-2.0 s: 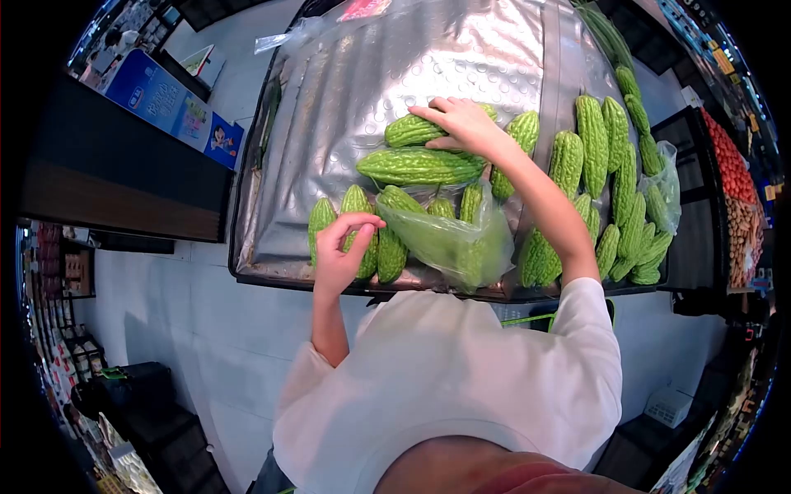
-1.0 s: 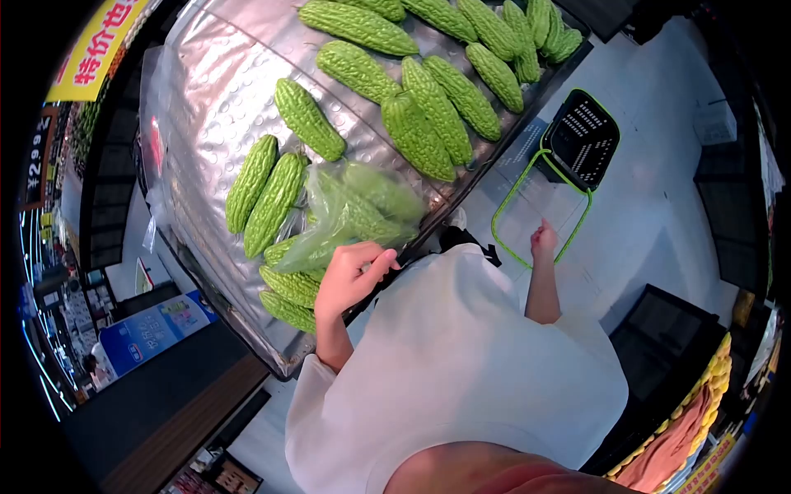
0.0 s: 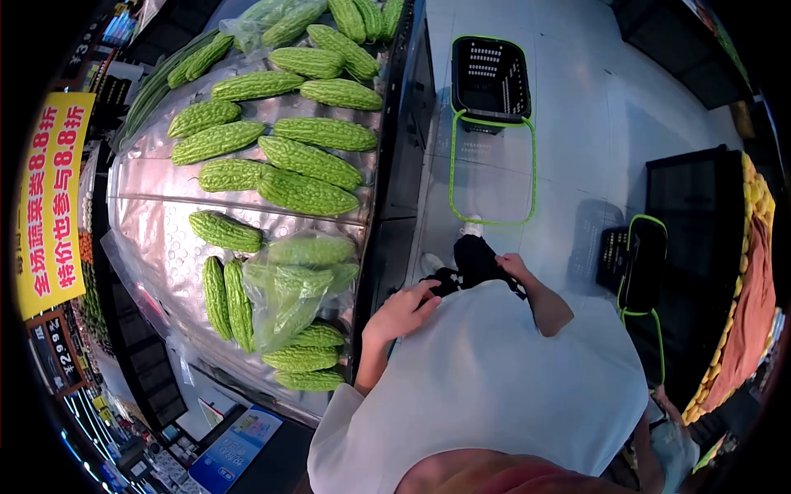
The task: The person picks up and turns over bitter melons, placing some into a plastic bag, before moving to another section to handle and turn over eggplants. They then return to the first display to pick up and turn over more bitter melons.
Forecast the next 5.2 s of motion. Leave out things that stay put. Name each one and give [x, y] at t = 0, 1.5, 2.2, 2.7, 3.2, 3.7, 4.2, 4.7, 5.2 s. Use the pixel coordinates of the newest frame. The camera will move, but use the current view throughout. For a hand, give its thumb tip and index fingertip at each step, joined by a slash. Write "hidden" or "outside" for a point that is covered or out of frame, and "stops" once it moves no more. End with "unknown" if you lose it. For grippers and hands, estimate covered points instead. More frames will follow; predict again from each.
black wheeled shopping basket with green handle: [491, 84] [497, 98] [504, 54] [465, 25] [424, 3] [370, 1] [322, 9] [274, 23] [244, 47]
left hand: [436, 302]/[436, 285] [504, 211]/[497, 195] [570, 125]/[544, 133] [566, 51]/[562, 61] outside outside outside outside outside
right hand: [493, 256]/[496, 265] [517, 217]/[522, 215] [581, 132]/[580, 132] [577, 47]/[575, 46] outside outside outside outside outside

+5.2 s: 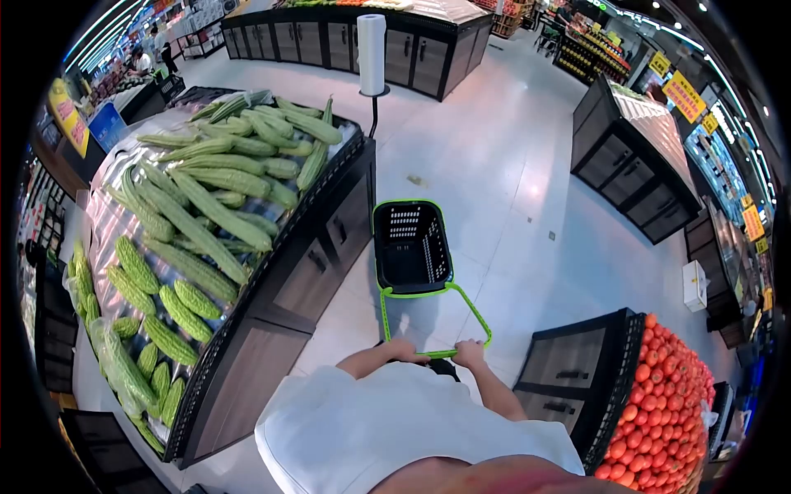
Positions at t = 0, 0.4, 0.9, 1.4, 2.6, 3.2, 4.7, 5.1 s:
black wheeled shopping basket with green handle: [412, 248] [444, 180] [424, 133] [385, 99] [287, 85] [249, 93] [229, 84] [229, 84]
long curved bright purple eggplant: hidden hidden hidden [224, 104] [224, 104] [224, 104] [210, 82] [217, 81]
left hand: [427, 362]/[408, 356] [485, 262]/[461, 276] [485, 182]/[470, 201] [451, 138]/[444, 155] [333, 106]/[329, 109] [294, 96]/[303, 97] [230, 73]/[223, 81] [232, 76]/[224, 86]
right hand: [456, 358]/[457, 353] [496, 260]/[495, 257] [493, 180]/[492, 179] [455, 132]/[454, 132] [344, 94]/[342, 94] [292, 109]/[289, 113] [220, 85]/[209, 83] [219, 78]/[211, 81]

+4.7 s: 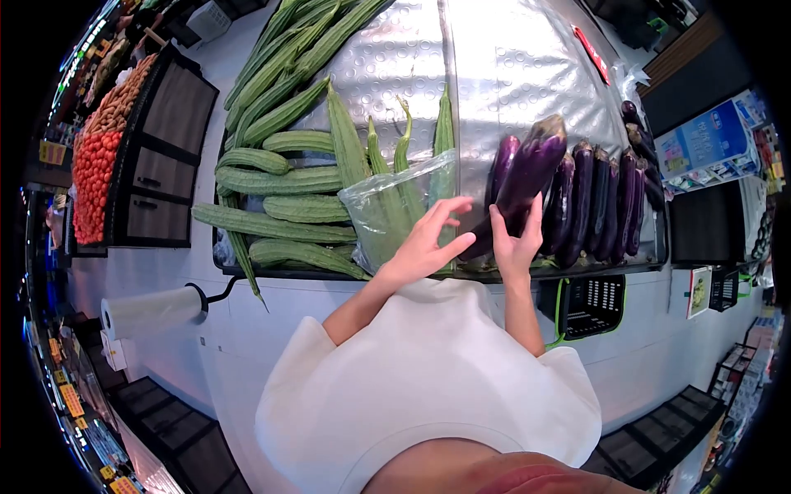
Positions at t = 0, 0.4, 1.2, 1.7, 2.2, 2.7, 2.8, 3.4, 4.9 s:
long curved bright purple eggplant: [519, 185] [469, 182] [484, 189] [529, 209] [518, 180] [537, 202] stops
curved purple eggplant with rounded tip: [499, 179] [499, 179] [491, 224] [479, 195] [483, 206] stops
dark eggplant with slender neck: [540, 192] [540, 192] [540, 192] [540, 192] [540, 192] [540, 192] [538, 183] [566, 191] [514, 108]
left hand: [472, 240]/[472, 208] [470, 245]/[460, 201] [482, 247]/[474, 210] [489, 217]/[491, 200] [464, 176]/[477, 148] [468, 181]/[479, 155] [468, 181]/[479, 156] [487, 211]/[496, 186] [489, 212]/[501, 189]
right hand: [495, 209]/[533, 188] [503, 209]/[513, 187] [482, 220]/[491, 202] [512, 212]/[516, 198] [507, 183]/[528, 168] [531, 207]/[546, 195] [532, 210]/[549, 199] [574, 203]/[568, 191] [548, 230]/[575, 224]

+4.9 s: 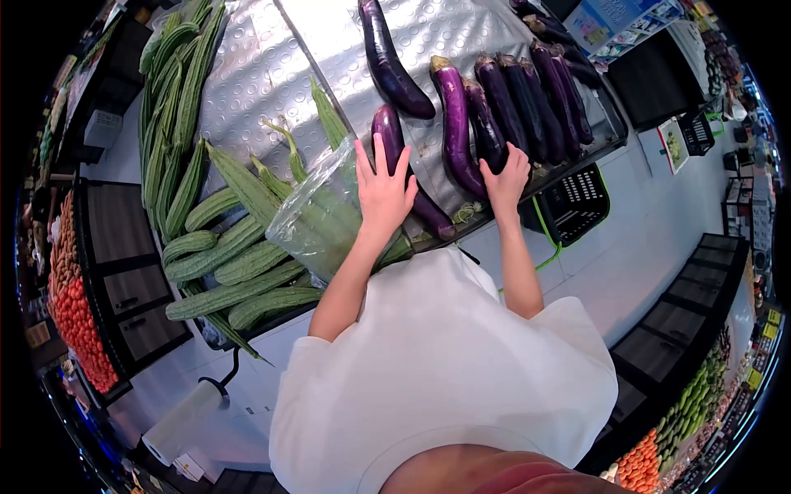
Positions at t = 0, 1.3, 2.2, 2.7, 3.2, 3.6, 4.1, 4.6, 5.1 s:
dark bulbous eggplant: [486, 126] [433, 55] [341, 71] stops
long thick dark eggplant: [503, 106] hidden hidden [497, 101] [441, 128] [362, 163] [453, 137] [442, 134] [440, 139]
thick deep purple eggplant: [525, 106] [525, 106] [525, 106] [525, 106] [525, 106] [519, 100] [524, 107] [545, 112] [432, 132]
left hand: [412, 178]/[411, 149] [409, 180]/[396, 146] [410, 180]/[400, 143] [409, 180]/[401, 148] [460, 216]/[419, 149] [394, 198]/[372, 170] [473, 171]/[440, 144] [462, 161]/[422, 135] [445, 164]/[431, 140]
right hand: [486, 163]/[511, 144] [431, 65]/[433, 58] [476, 65]/[477, 51] [501, 126]/[518, 104] [434, 185]/[459, 132] [512, 110]/[526, 92] [519, 123]/[542, 103] [549, 122]/[547, 105] [461, 160]/[458, 129]

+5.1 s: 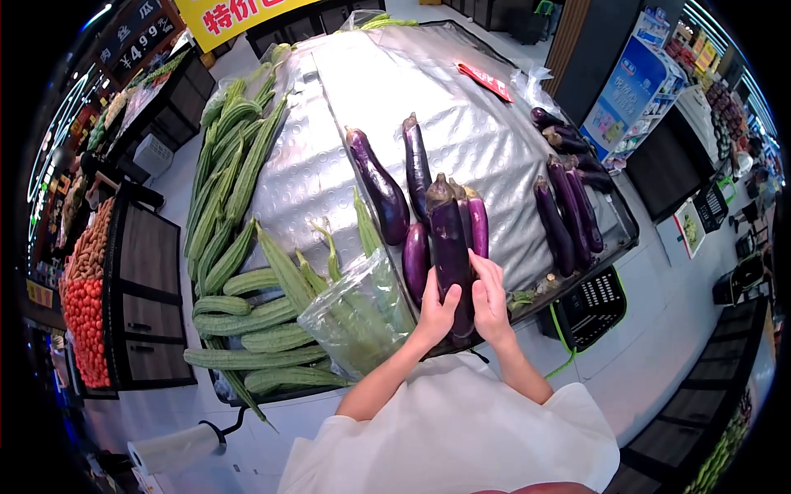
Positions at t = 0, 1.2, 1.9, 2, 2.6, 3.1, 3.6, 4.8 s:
long curved bright purple eggplant: [478, 241] [526, 218] [512, 223] stops
long thick dark eggplant: [462, 220] [462, 220] [462, 220] [462, 220] [462, 220] [462, 220] [462, 220] [482, 261]
thick deep purple eggplant: [450, 256] [457, 150] [460, 169] stops
slim dark eggplant: [555, 228] [555, 228] [553, 219] [552, 220] [530, 246] [495, 265] [492, 262] hidden
left hand: [459, 284]/[450, 261] [473, 154]/[439, 150] [491, 238]/[493, 218] [483, 262]/[483, 242] [517, 299]/[505, 252] [471, 285]/[469, 263] [471, 279]/[458, 241] [448, 255]/[456, 223]
right hand: [471, 281]/[471, 255] [524, 246]/[534, 246] [544, 229]/[561, 210] [544, 228]/[559, 209] [511, 262]/[532, 239] [487, 264]/[504, 250] [485, 280]/[492, 259] [465, 293]/[481, 270]

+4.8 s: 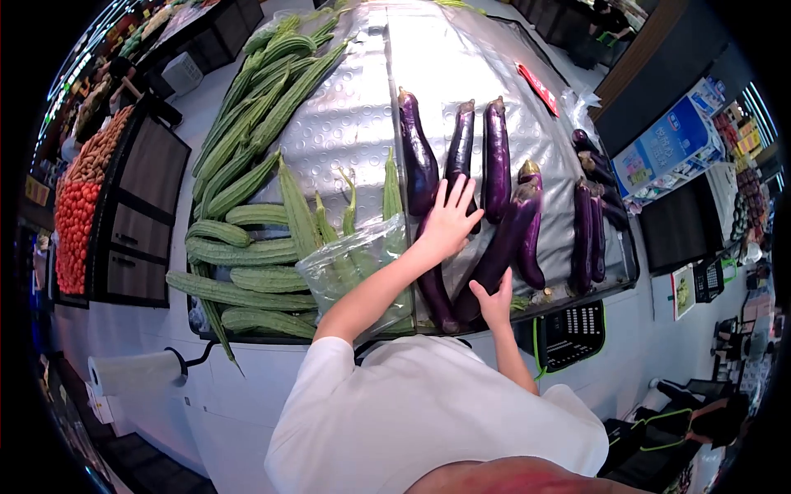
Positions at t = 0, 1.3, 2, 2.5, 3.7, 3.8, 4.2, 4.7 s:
dark eggplant with slender neck: [460, 158] [462, 113] [462, 127] stops
long thick dark eggplant: [499, 254] [463, 248] [460, 245] [457, 240] [470, 241] [471, 241] [463, 244] hidden
left hand: [465, 240]/[481, 212] [461, 177]/[473, 166] [451, 258]/[461, 226] [448, 259]/[458, 228] [446, 260]/[467, 229] [446, 258]/[467, 228] [454, 272]/[463, 245] [262, 301]/[262, 293]
right hand: [471, 281]/[491, 264] [454, 283]/[482, 257] [450, 283]/[476, 259] [449, 282]/[475, 260] [457, 286]/[481, 261] [457, 286]/[482, 261] [451, 282]/[475, 261] unknown

